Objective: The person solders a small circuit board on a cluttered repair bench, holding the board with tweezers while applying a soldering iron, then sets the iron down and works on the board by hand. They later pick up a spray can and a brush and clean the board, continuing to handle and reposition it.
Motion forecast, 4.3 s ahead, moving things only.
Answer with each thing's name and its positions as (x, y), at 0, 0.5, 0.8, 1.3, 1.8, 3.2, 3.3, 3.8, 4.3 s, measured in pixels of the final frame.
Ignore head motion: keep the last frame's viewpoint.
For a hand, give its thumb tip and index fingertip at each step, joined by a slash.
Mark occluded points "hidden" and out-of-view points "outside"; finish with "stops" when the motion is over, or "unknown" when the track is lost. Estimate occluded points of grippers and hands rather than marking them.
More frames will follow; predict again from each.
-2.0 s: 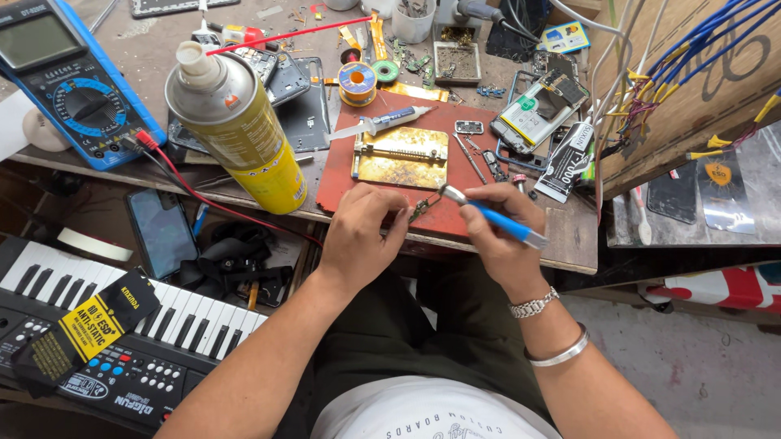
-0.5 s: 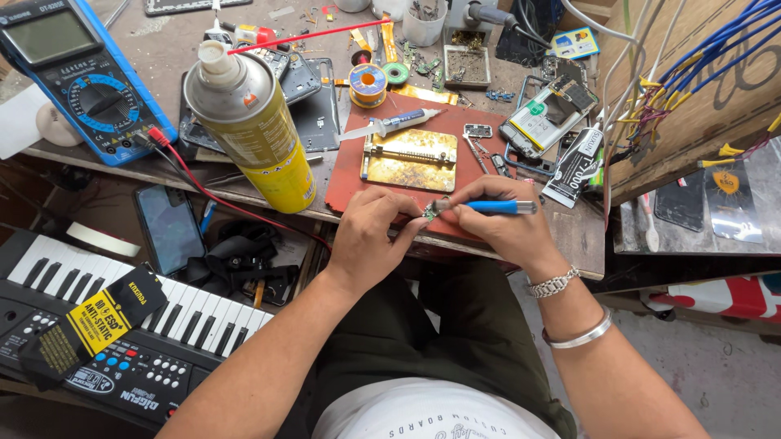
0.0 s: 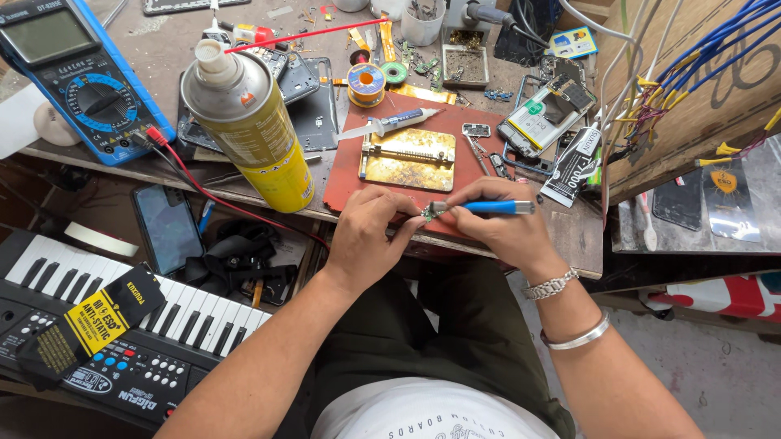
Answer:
small green circuit board: (431, 212) (435, 214) (438, 213) (431, 207) (429, 206) (428, 206) (426, 205) (427, 205) (435, 186)
blue-handled craft knife tool: (491, 207) (491, 213) (497, 218) (592, 228) (582, 230) (581, 219) stops
left hand: (421, 218)/(411, 214) (421, 218)/(411, 213) (422, 218)/(412, 213) (419, 214)/(407, 210) (414, 209)/(406, 203) (413, 223)/(410, 216) (414, 223)/(410, 213) (415, 219)/(409, 203) (417, 195)/(406, 177)
right hand: (457, 211)/(453, 202) (457, 211)/(451, 203) (470, 212)/(479, 196) (584, 238)/(584, 213) (558, 256)/(558, 224) (509, 212)/(510, 210) (481, 213)/(486, 208) (456, 202)/(450, 191) (471, 189)/(468, 179)

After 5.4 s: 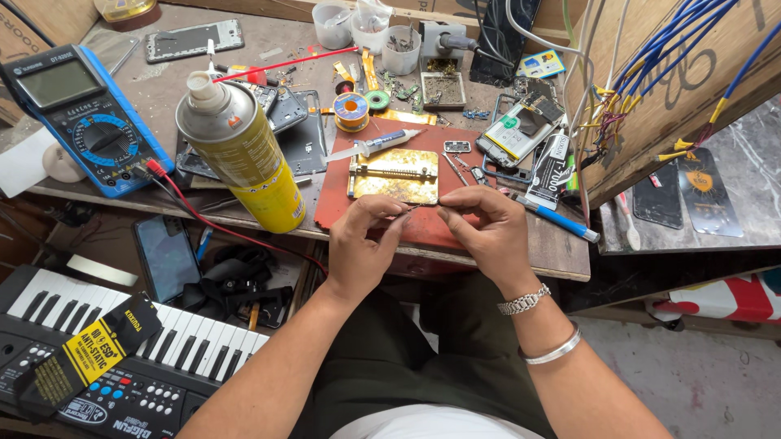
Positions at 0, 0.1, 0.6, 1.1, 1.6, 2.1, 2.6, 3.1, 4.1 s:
right hand: (444, 213)/(446, 201) (444, 213)/(446, 199) (446, 211)/(445, 196) (450, 214)/(451, 206) (427, 217)/(424, 207) (425, 214)/(424, 205) (426, 216)/(425, 209) (426, 210)/(428, 210) (419, 219)/(418, 209)

